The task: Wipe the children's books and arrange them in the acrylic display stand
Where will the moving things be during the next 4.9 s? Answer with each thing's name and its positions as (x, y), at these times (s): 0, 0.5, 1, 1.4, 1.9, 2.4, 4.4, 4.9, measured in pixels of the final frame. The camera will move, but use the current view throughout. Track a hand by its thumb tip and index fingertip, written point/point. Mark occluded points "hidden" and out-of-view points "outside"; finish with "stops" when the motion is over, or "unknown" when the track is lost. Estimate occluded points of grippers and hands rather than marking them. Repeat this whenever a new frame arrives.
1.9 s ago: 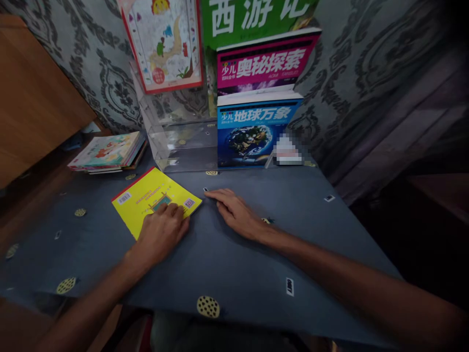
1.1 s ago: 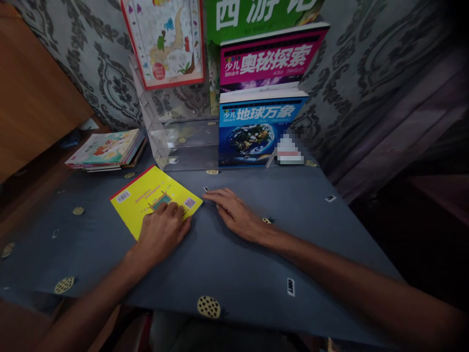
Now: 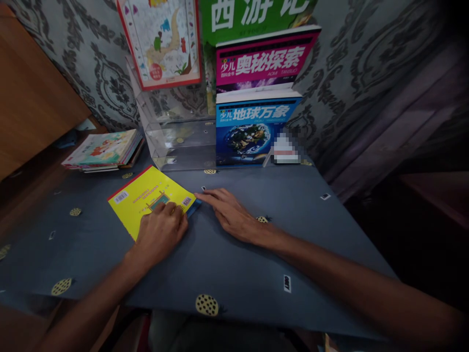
yellow math workbook: (152, 203) (155, 204) (157, 207) (154, 209) (146, 238) (156, 236) (156, 233) (160, 229)
left hand: (183, 214)/(180, 216) (184, 212)/(180, 214) (152, 178)/(157, 172) (151, 178)/(151, 172) (169, 199)/(173, 190) (183, 195)/(191, 187) unknown
right hand: (216, 207)/(192, 196) (216, 210)/(197, 205) (219, 209)/(198, 205) (200, 212)/(188, 207) (192, 289)/(177, 278) (180, 236)/(170, 229) (182, 272)/(172, 240) (185, 270)/(174, 238)

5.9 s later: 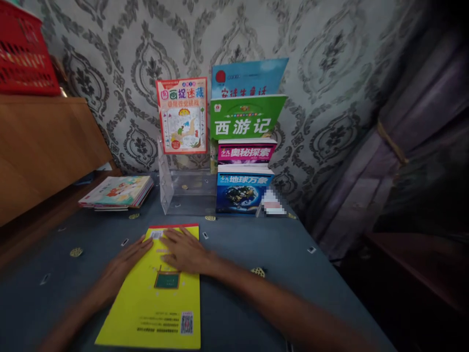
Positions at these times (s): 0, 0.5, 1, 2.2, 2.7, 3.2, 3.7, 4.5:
yellow math workbook: (161, 274) (162, 279) (176, 273) (177, 264) (173, 264) (172, 268) (187, 274) (239, 275)
left hand: (143, 279)/(149, 244) (147, 277)/(158, 244) (171, 232)/(193, 235) (184, 249)/(191, 239) (168, 248)/(170, 233) (171, 246)/(171, 235) (178, 250)/(179, 236) (216, 241)/(223, 233)
right hand: (160, 259)/(158, 243) (189, 250)/(189, 232) (218, 293)/(220, 270) (207, 248)/(200, 234) (207, 260)/(200, 245) (185, 324)/(180, 285) (219, 290)/(207, 271) (246, 257)/(234, 251)

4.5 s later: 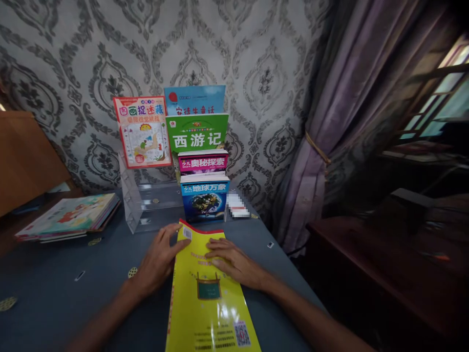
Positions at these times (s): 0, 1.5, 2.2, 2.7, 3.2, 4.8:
yellow math workbook: (206, 282) (194, 216) (186, 218) (185, 222) (163, 220) (116, 96)
left hand: (183, 251)/(190, 242) (181, 230)/(185, 224) (174, 230)/(178, 226) (160, 233)/(170, 229) (138, 222)/(144, 224) unknown
right hand: (211, 261)/(203, 258) (211, 231)/(205, 225) (204, 235)/(200, 227) (208, 224)/(202, 218) (186, 217)/(182, 220) (148, 95)/(146, 98)

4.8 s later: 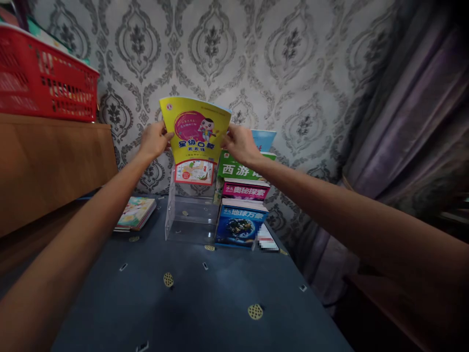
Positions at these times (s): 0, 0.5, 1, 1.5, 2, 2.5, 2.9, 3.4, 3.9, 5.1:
yellow math workbook: (196, 132) (196, 135) (196, 141) (198, 149) stops
right hand: (220, 135)/(216, 135) (217, 133)/(213, 134) (218, 125)/(216, 119) (219, 123)/(217, 123) (215, 133)/(219, 135) (221, 126)/(220, 129) (228, 122)/(224, 122) (231, 124)/(227, 123) (230, 129)/(222, 121) (223, 128)/(218, 125)

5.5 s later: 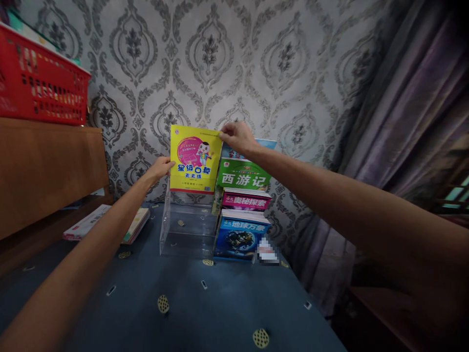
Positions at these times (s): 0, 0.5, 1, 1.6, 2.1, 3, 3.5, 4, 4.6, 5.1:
white and teal Monkey King storybook: (132, 224) (132, 224) (132, 224) (132, 224) (132, 224) (132, 224) (132, 224) (132, 224) (132, 224) (119, 227)
left hand: (179, 164)/(179, 166) (168, 144)/(173, 159) (166, 143)/(176, 158) (164, 143)/(173, 158) (156, 154)/(166, 166) (136, 239)/(133, 227) (132, 238)/(131, 229) (132, 242)/(130, 229) (127, 243)/(128, 231) (127, 239)/(127, 231)
right hand: (220, 136)/(219, 138) (221, 135)/(220, 137) (224, 132)/(219, 135) (231, 129)/(228, 134) (224, 183)/(217, 185) (185, 318)/(178, 317) (185, 317)/(178, 319) (182, 314)/(177, 317) (182, 313)/(176, 318) (184, 310)/(176, 318)

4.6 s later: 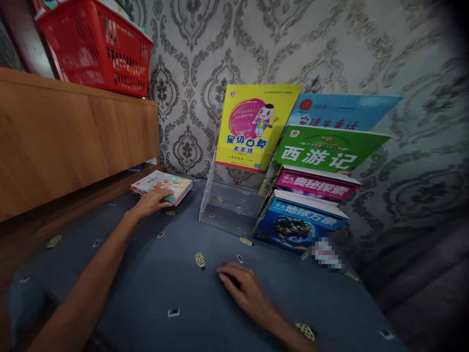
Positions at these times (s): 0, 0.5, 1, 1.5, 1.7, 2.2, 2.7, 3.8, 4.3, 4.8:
white and teal Monkey King storybook: (162, 184) (165, 183) (164, 185) (161, 189) (161, 190) (157, 193) (149, 211) (186, 259) (242, 320) (251, 341)
left hand: (174, 204)/(174, 195) (174, 200)/(174, 194) (169, 193)/(167, 190) (168, 204)/(170, 193) (165, 206)/(168, 194) (157, 211)/(160, 196) (141, 233)/(151, 215) (161, 248)/(156, 233) (209, 256)/(218, 250) (237, 253)/(244, 250)
right hand: (219, 274)/(212, 275) (221, 272)/(212, 276) (222, 272)/(212, 275) (222, 275)/(213, 275) (223, 274)/(213, 275) (223, 275)/(213, 277) (223, 276)/(213, 275) (234, 271)/(225, 264) (269, 287)/(258, 286) (251, 309)/(241, 278)

